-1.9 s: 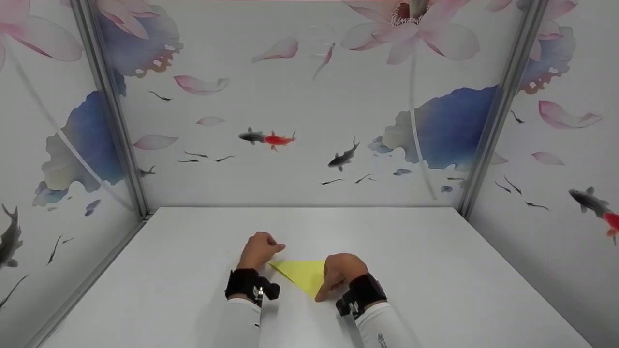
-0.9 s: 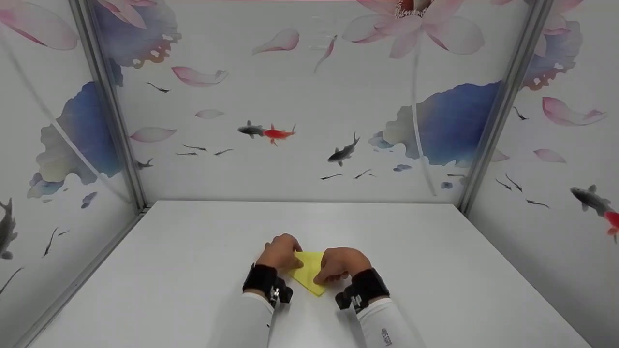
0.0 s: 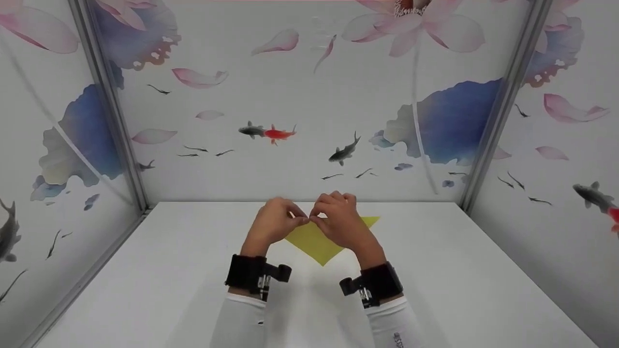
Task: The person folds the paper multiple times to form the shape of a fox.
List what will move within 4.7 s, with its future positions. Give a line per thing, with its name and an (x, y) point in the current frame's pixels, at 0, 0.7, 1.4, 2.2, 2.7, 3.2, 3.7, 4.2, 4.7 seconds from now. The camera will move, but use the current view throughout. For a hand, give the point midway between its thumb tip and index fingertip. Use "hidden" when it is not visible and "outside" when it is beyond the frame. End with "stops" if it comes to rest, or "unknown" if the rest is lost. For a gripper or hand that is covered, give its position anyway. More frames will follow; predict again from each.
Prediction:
yellow origami paper: (320, 239) (334, 244) (336, 239) (330, 239) (316, 233) (315, 232) (316, 232) (315, 236) (314, 239)
left hand: (311, 222) (278, 224) (303, 224) (295, 221) (282, 221) (278, 220) (278, 220) (275, 221) (272, 221)
right hand: (316, 221) (329, 225) (312, 221) (318, 221) (339, 222) (360, 222) (370, 223) stops

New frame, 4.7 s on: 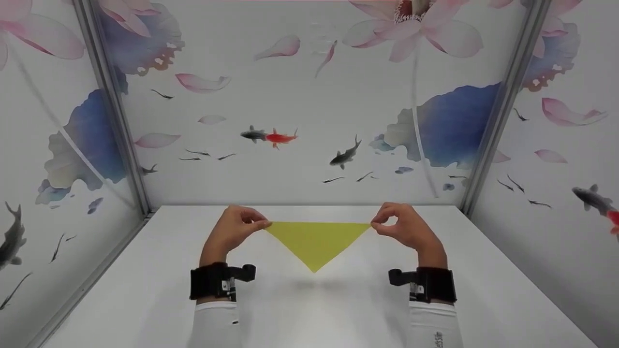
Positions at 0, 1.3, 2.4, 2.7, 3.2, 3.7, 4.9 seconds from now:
yellow origami paper: (316, 242) (320, 278) stops
left hand: (274, 224) (277, 263) (293, 256) (309, 272) (311, 283) stops
right hand: (375, 228) (369, 263) (365, 254) (353, 268) (352, 273) (349, 283) (342, 282)

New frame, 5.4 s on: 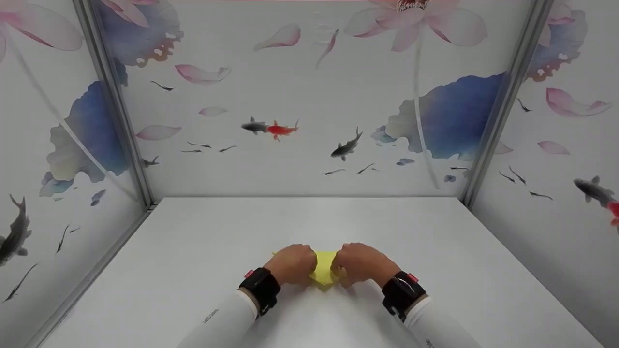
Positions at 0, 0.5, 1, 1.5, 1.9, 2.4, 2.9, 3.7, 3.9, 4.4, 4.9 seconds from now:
left hand: (312, 274) (314, 260) (312, 252) (311, 253) (313, 253) (313, 257) stops
right hand: (345, 275) (343, 263) (340, 252) (341, 253) (341, 255) (340, 255) (339, 257) (339, 258) stops

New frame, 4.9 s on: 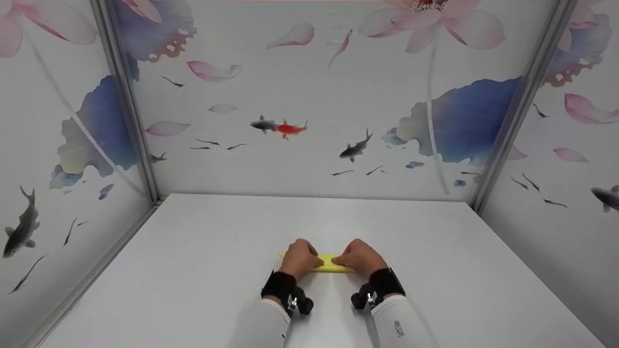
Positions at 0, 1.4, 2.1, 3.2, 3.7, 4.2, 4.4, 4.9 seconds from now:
left hand: (323, 259) (331, 270) (331, 271) (332, 270) (331, 270) (332, 269) (331, 271) (327, 271)
right hand: (343, 263) (344, 263) (343, 269) (350, 273) (364, 271) (364, 253) (345, 267) (338, 271)

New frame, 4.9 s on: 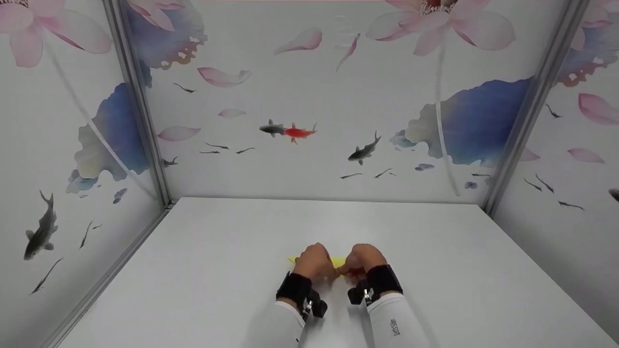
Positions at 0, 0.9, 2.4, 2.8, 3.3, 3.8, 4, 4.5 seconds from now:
left hand: (336, 274) (323, 274) (326, 274) (321, 273) stops
right hand: (348, 274) (348, 274) (349, 274) (349, 274) (338, 276) (340, 275) (346, 275) (368, 275)

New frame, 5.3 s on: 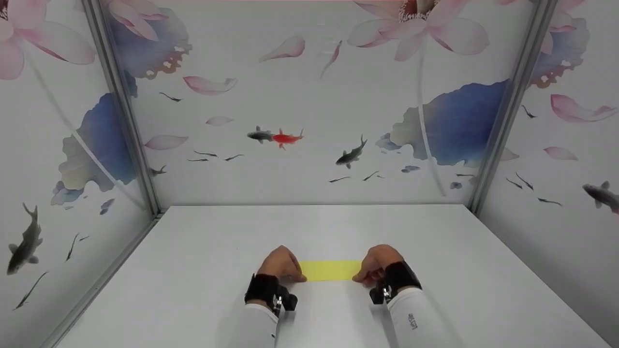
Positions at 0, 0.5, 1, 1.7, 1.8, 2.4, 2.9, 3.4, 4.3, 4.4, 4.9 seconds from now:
yellow origami paper: (328, 271) (328, 270) (330, 270) (331, 270) (331, 270) (331, 270) (331, 269) (331, 269) (334, 237) (335, 236) (335, 232)
left hand: (307, 277) (313, 272) (329, 273) (329, 271) (329, 271) (329, 272) (329, 273) (329, 270) (339, 238) (340, 233) (340, 222)
right hand: (363, 279) (363, 281) (363, 281) (385, 247) (386, 246) (371, 254) (361, 253) (361, 257) (347, 220) (346, 218) (349, 208)

